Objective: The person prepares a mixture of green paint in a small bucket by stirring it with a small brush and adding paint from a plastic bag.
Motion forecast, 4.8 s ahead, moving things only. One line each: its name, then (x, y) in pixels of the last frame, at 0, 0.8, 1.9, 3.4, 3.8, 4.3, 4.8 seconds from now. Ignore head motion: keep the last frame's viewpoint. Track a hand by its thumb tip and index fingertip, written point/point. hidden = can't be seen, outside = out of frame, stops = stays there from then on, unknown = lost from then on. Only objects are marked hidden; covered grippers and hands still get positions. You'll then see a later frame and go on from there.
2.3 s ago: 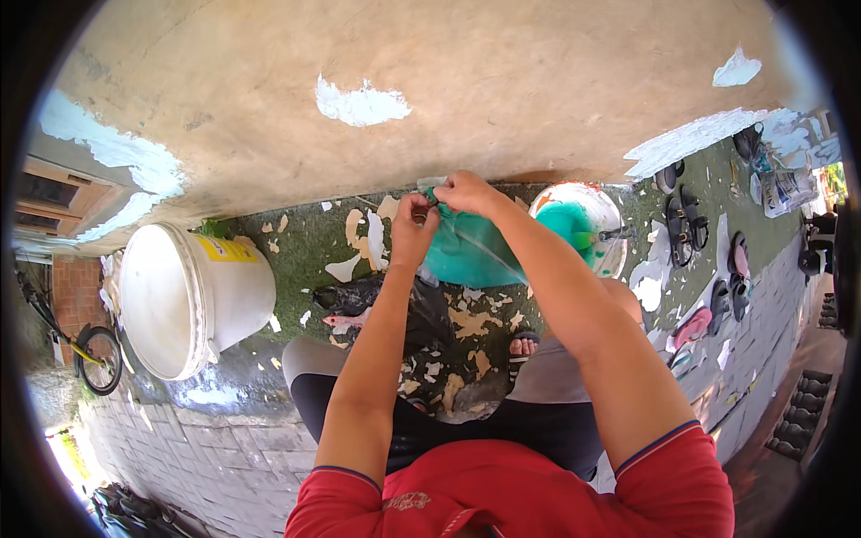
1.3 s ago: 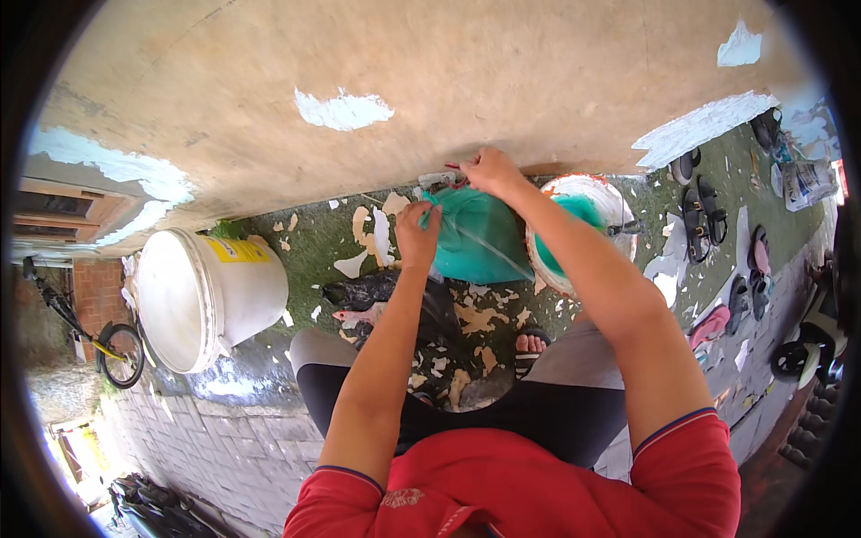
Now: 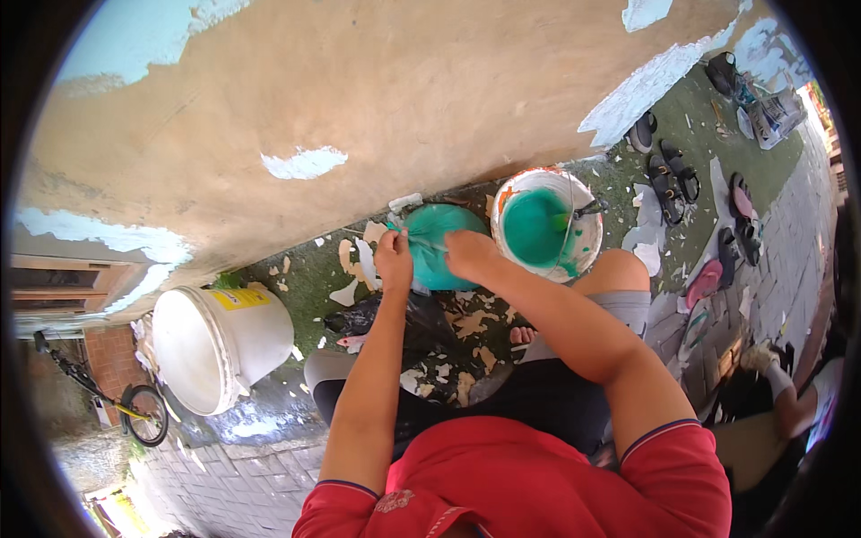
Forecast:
plastic bag of green paint: (440, 245) (437, 253) (425, 288) (444, 280) stops
left hand: (404, 232)/(403, 236) (417, 226)/(412, 232) (405, 266)/(426, 247) (413, 265)/(429, 264) stops
right hand: (447, 257)/(452, 248) (430, 243)/(433, 238) (441, 252)/(438, 252) (502, 236)/(483, 233) stops

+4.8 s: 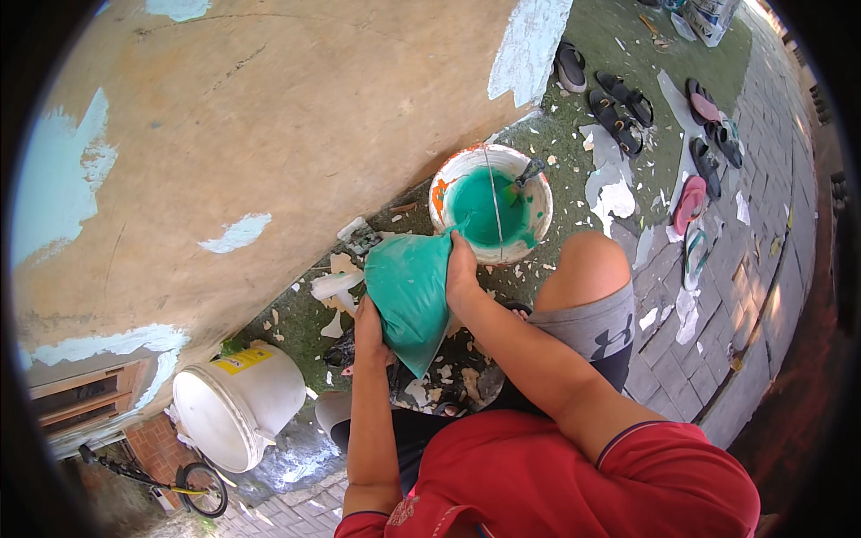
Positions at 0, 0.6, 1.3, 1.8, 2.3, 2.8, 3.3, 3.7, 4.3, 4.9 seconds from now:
right hand: (454, 232)/(441, 234) (456, 231)/(442, 234) (459, 228)/(441, 235) (458, 226)/(446, 237) (458, 227)/(454, 235) (456, 221)/(445, 233) (455, 229)/(452, 237) (458, 228)/(457, 232) (456, 226)/(450, 235) (460, 226)/(458, 235)

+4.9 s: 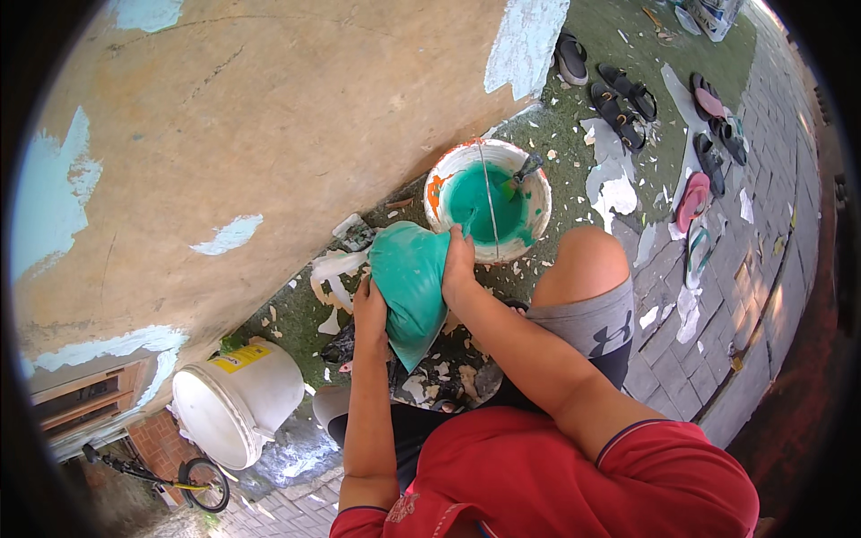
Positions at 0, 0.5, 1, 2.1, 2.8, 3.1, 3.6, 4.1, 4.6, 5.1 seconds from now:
plastic bag of green paint: (409, 282) (410, 285) (417, 289) (408, 283) (412, 272) (415, 271) (416, 272) (411, 274) (408, 277) (388, 296)
left hand: (377, 272)/(381, 269) (382, 276)/(387, 273) (391, 281)/(399, 276) (386, 269)/(403, 271) (380, 267)/(398, 263) (382, 280)/(388, 278) (403, 263)/(394, 249) (423, 258)/(418, 243) (411, 269)/(407, 254) (338, 291)/(335, 279)
right hand: (457, 222)/(456, 231) (457, 223)/(445, 224) (461, 223)/(447, 227) (444, 224)/(432, 229) (454, 220)/(439, 223) (458, 220)/(445, 221) (457, 222)/(442, 221) (459, 220)/(446, 226) (459, 217)/(445, 223) (410, 235)/(404, 249)

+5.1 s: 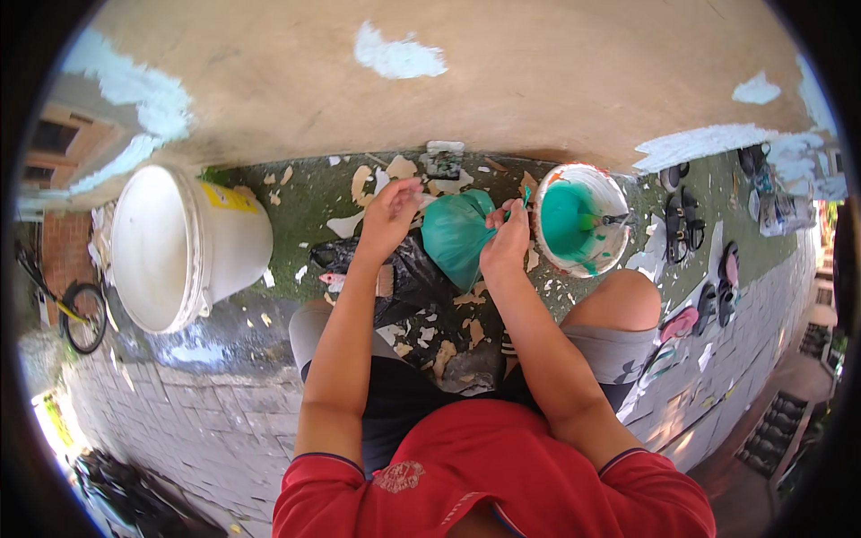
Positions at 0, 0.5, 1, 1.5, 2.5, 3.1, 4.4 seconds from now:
plastic bag of green paint: (457, 235) (421, 229) (403, 207) (401, 199) (402, 201) (410, 200) (403, 204)
red tie strip: hidden hidden (447, 273) (447, 273) (447, 273) (462, 262) (391, 165)
left hand: (416, 198)/(418, 184) (349, 168)/(362, 159) (396, 180)/(396, 168) (421, 158)/(412, 142) (412, 151)/(413, 147) (402, 153)/(403, 148) (384, 155)/(382, 151)
right hand: (520, 199)/(508, 207) (484, 175)/(470, 186) (424, 144)/(413, 155) (421, 141)/(410, 138) (447, 168)/(456, 155) (475, 274)/(481, 268) (406, 169)/(410, 157)

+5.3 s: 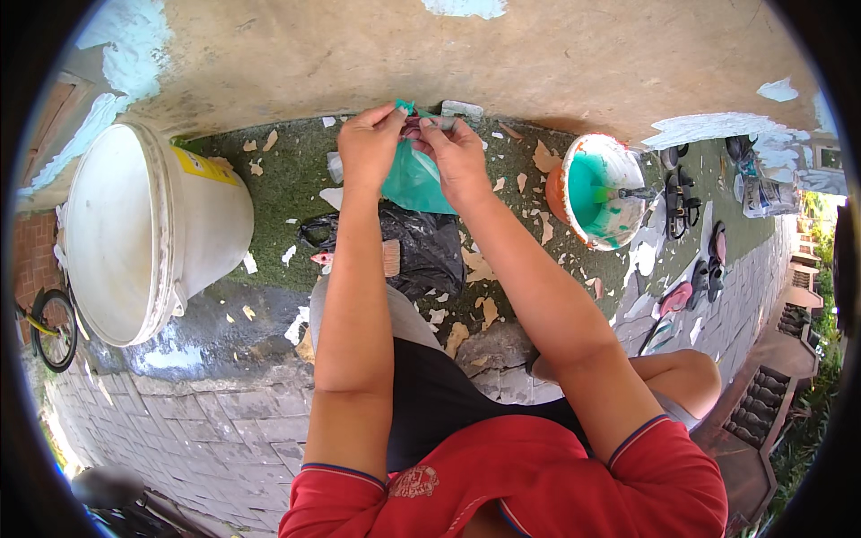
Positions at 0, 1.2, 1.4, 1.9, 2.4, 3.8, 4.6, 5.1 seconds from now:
left hand: (402, 110)/(398, 105) (390, 123)/(385, 116) (392, 123)/(386, 117) (399, 121)/(391, 114) (398, 125)/(395, 118) (408, 124)/(403, 119) (389, 132)/(386, 137) (392, 130)/(387, 135)
right hand: (426, 120)/(426, 122) (406, 125)/(406, 132) (407, 126)/(406, 134) (415, 124)/(413, 129) (421, 124)/(419, 129) (423, 134)/(425, 122) (408, 128)/(409, 120) (416, 111)/(419, 107)

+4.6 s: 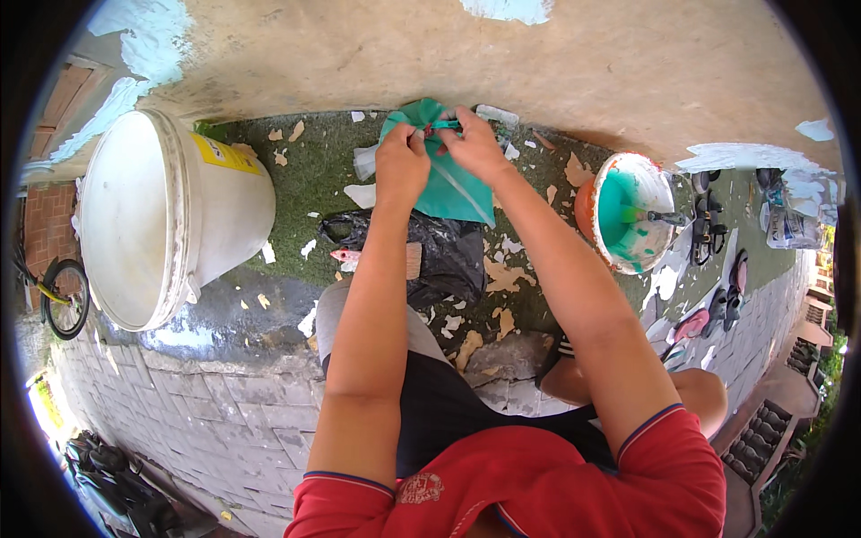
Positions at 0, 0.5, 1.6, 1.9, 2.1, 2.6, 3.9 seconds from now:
plastic bag of green paint: (443, 172) (440, 170) (428, 161) (428, 161) (428, 161) (428, 161) (443, 154)
red tie strip: (429, 132) (429, 125) (385, 113) (385, 113) (385, 113) (369, 116) (375, 96)
small dark-handled brush with green head: (654, 217) (654, 217) (654, 217) (654, 217) (654, 217) (636, 210) (644, 214)
left hand: (419, 133)/(415, 138) (421, 132)/(416, 136) (348, 134)/(343, 143) (341, 146)/(339, 154) (343, 153)/(341, 161) (367, 145)/(340, 138) (384, 107)/(380, 102)
right hand: (439, 130)/(440, 122) (448, 114)/(451, 109) (671, 122)/(671, 110) (679, 220)/(688, 217) (661, 219)/(672, 215) (635, 220)/(637, 207) (647, 225)/(651, 216)

